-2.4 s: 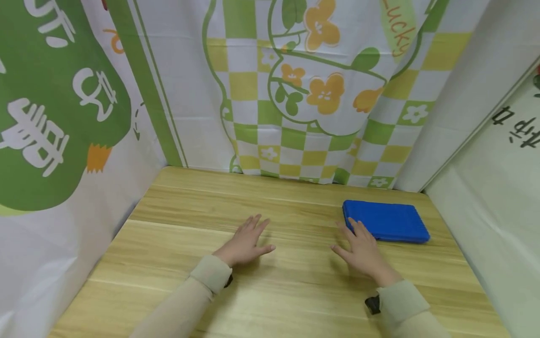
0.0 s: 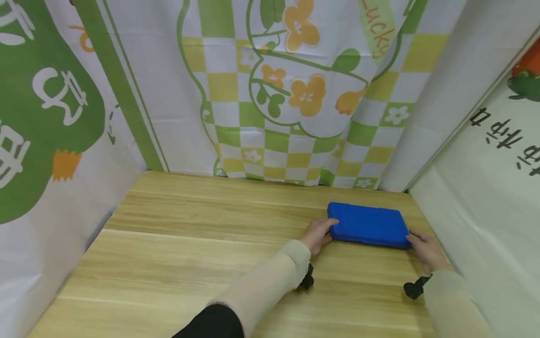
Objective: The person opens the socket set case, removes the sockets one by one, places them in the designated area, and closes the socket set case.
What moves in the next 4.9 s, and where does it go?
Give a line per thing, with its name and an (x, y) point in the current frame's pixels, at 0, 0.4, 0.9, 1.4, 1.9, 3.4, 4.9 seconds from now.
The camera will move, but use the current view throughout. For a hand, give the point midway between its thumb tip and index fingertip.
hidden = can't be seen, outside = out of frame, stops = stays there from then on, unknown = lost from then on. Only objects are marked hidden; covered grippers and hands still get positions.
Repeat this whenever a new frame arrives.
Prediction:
blue socket set case: (369, 225) (347, 225) (312, 226) (287, 229) (275, 231) (278, 230) (275, 236)
left hand: (340, 220) (317, 219) (280, 221) (254, 224) (243, 227) (260, 225) (259, 229)
right hand: (412, 230) (388, 232) (353, 232) (327, 233) (316, 235) (288, 253) (305, 240)

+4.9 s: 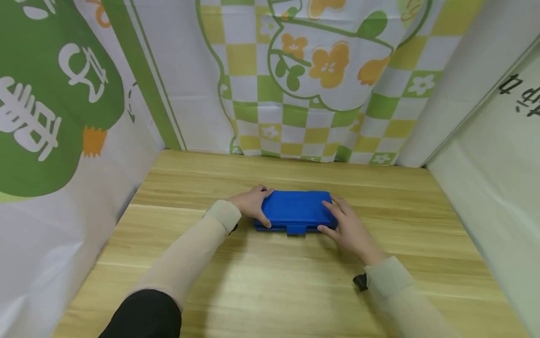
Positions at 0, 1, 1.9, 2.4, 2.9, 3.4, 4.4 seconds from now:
left hand: (277, 206) (276, 206) (273, 244) (269, 250) (271, 250) (272, 226) (267, 226)
right hand: (324, 215) (318, 218) (317, 212) (319, 196) (319, 189) (318, 195) (335, 179)

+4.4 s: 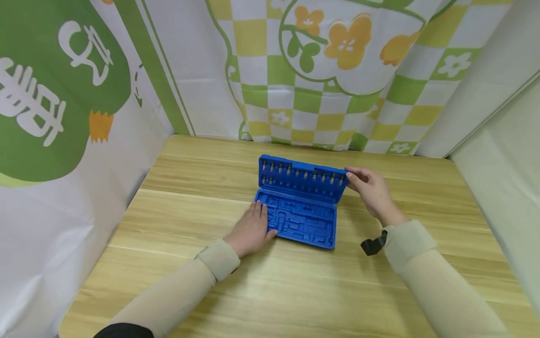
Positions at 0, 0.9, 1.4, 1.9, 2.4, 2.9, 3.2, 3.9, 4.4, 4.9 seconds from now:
blue socket set case: (300, 201) (290, 210) (288, 213) (287, 211) (286, 211) (280, 214) stops
small metal bit socket: (272, 181) (272, 181) (272, 181) (272, 181) (272, 181) (272, 181) (272, 181) (248, 195) (232, 204) (237, 203)
left hand: (275, 217) (269, 231) (269, 231) (268, 224) (264, 217) unknown
right hand: (350, 171) (334, 171) (322, 181) (315, 217) (311, 211) (277, 188) (266, 187) (261, 190) stops

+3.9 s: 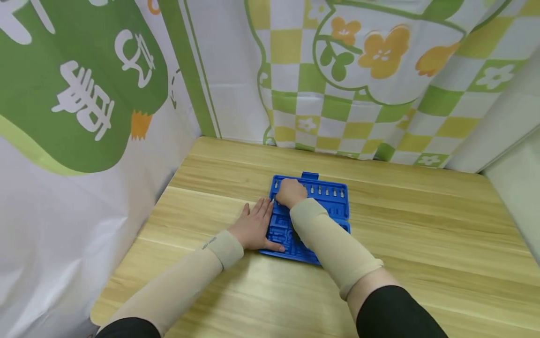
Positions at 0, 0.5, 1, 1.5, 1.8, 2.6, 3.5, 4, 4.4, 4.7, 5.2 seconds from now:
small metal bit socket: (285, 199) (277, 202) (280, 201) (282, 200) (284, 195) (326, 195) (365, 213) (360, 211) stops
right hand: (284, 194) (284, 197) (283, 195) (282, 194) (286, 189) (329, 188) (366, 207) (363, 207) (363, 207) (362, 207) (349, 192)

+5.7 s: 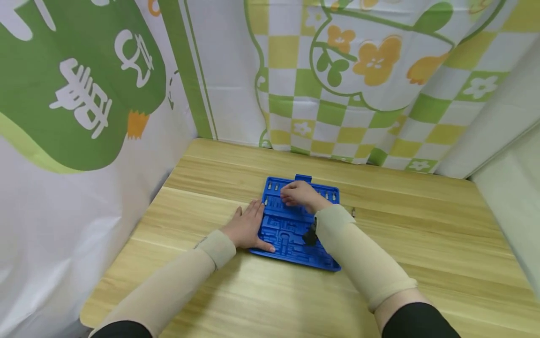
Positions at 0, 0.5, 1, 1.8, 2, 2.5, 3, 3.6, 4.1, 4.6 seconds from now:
small metal bit socket: (266, 202) (266, 202) (265, 202) (265, 202) (265, 201) (274, 193) (317, 189) (353, 194) (363, 211) (359, 212)
right hand: (284, 191) (270, 196) (271, 195) (270, 195) (269, 197) (279, 188) (321, 182) (356, 188) (365, 205) (362, 208)

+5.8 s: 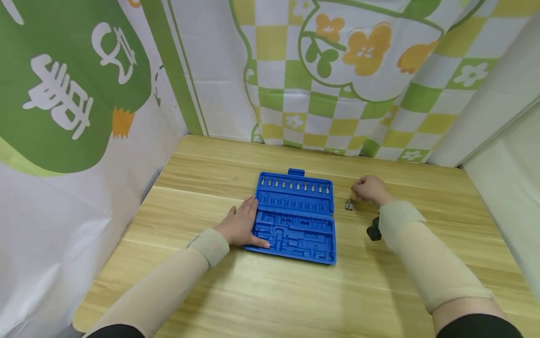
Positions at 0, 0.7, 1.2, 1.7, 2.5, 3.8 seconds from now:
small metal bit socket: (327, 190) (327, 190) (328, 191) (328, 188) (351, 192) (354, 205)
right hand: (355, 190) (331, 189) (330, 188) (331, 185) (354, 186) (358, 202)

